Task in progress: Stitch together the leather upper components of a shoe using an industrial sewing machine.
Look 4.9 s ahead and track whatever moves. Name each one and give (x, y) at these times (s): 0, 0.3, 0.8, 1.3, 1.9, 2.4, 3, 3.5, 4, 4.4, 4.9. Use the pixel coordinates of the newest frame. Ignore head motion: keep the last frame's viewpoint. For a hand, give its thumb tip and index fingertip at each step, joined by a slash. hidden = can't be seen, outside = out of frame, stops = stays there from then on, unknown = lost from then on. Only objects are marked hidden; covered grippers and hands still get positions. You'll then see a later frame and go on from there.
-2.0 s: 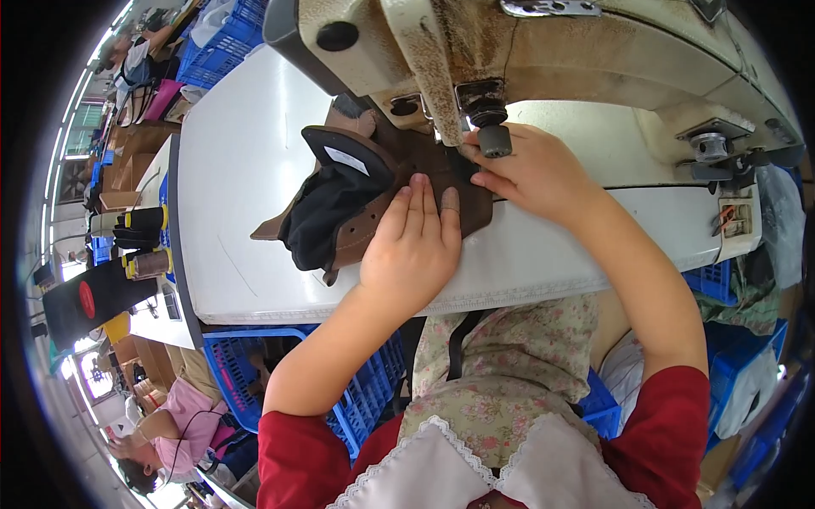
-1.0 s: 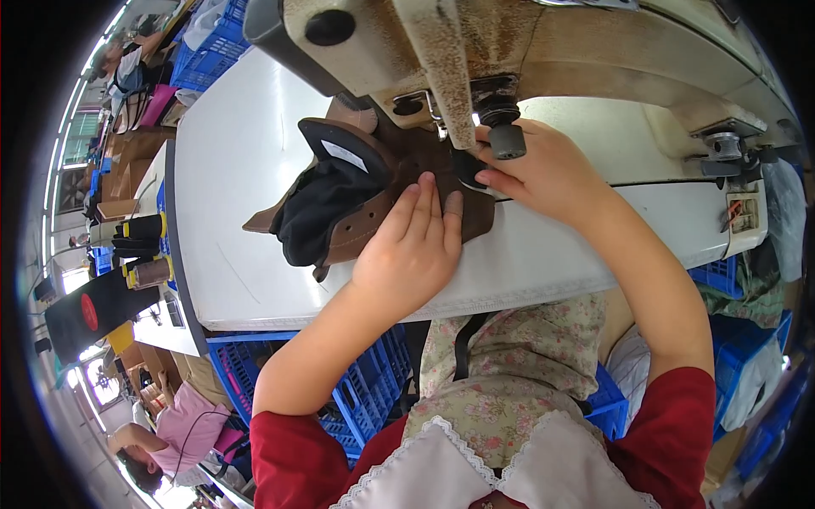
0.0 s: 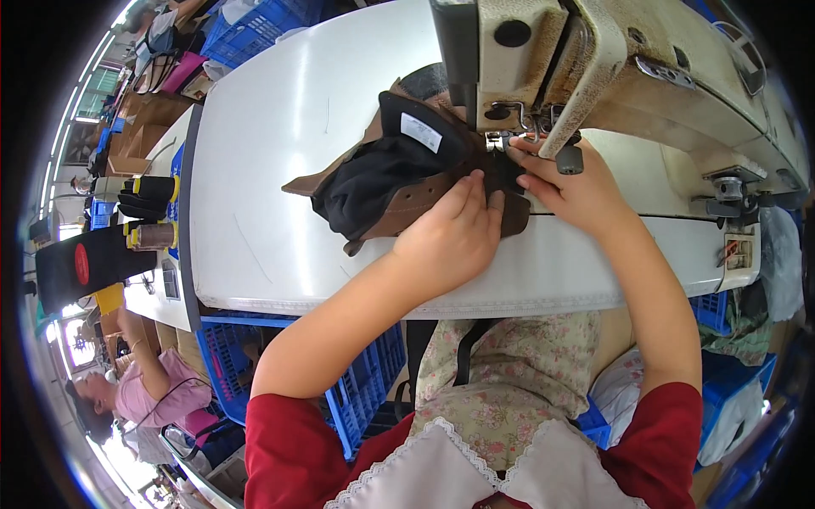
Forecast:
brown leather shoe upper with black lining: (415, 168) (415, 167) (408, 170) (417, 178) (415, 185) (414, 187) (420, 182) (430, 172) (426, 165) (424, 160) (404, 158)
left hand: (477, 232)/(489, 194) (482, 230)/(492, 191) (478, 225)/(486, 190) (331, 82)/(338, 63) (459, 53)/(470, 51) (432, 63)/(466, 72) (453, 70)/(478, 80) (465, 81)/(456, 68) (463, 90)/(438, 50) (323, 171)/(323, 175) (490, 207)/(493, 171)
right hand: (523, 181)/(520, 157) (527, 178)/(519, 147) (509, 196)/(511, 170) (508, 196)/(509, 172) (504, 198)/(507, 170) (505, 198)/(507, 178) (510, 196)/(509, 174) (516, 179)/(512, 155) (513, 175)/(514, 161) (531, 192)/(523, 176) (530, 171)/(518, 160)

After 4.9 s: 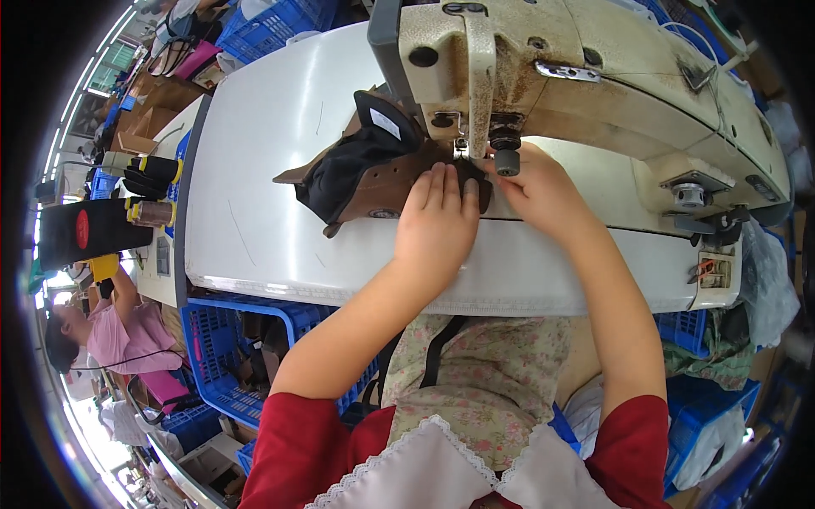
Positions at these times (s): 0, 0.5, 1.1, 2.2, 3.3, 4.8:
brown leather shoe upper with black lining: (385, 163) (383, 166) (380, 165) (386, 151) (386, 133) (391, 111)
left hand: (459, 212)/(465, 180) (454, 222)/(465, 192) (449, 220)/(463, 197) (455, 214)/(461, 190) (432, 200)/(448, 179) (454, 197)/(457, 175)
right hand: (500, 182)/(489, 171) (502, 184)/(490, 174) (504, 186)/(490, 175) (514, 168)/(478, 155) (499, 169)/(476, 151) (517, 170)/(484, 148)

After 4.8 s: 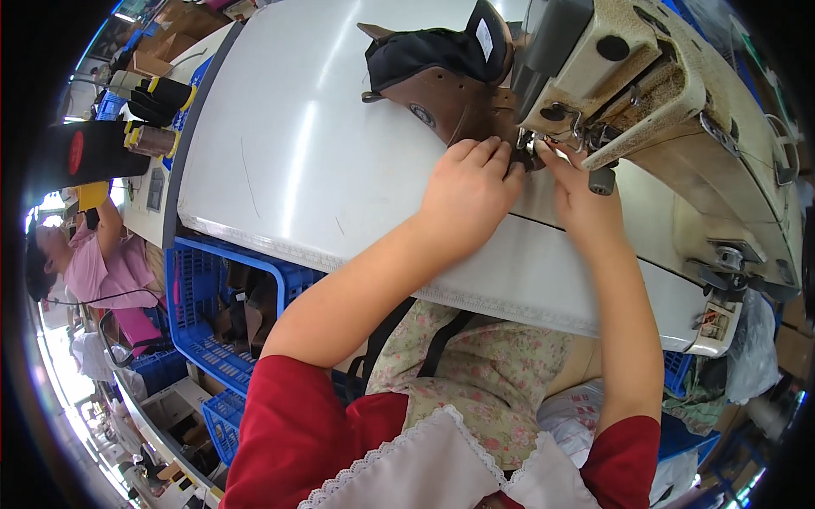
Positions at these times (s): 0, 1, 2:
left hand: (502, 187)/(511, 165) (484, 188)/(507, 163) (489, 184)/(505, 164)
right hand: (568, 176)/(542, 145) (543, 155)/(547, 160) (561, 178)/(537, 145)

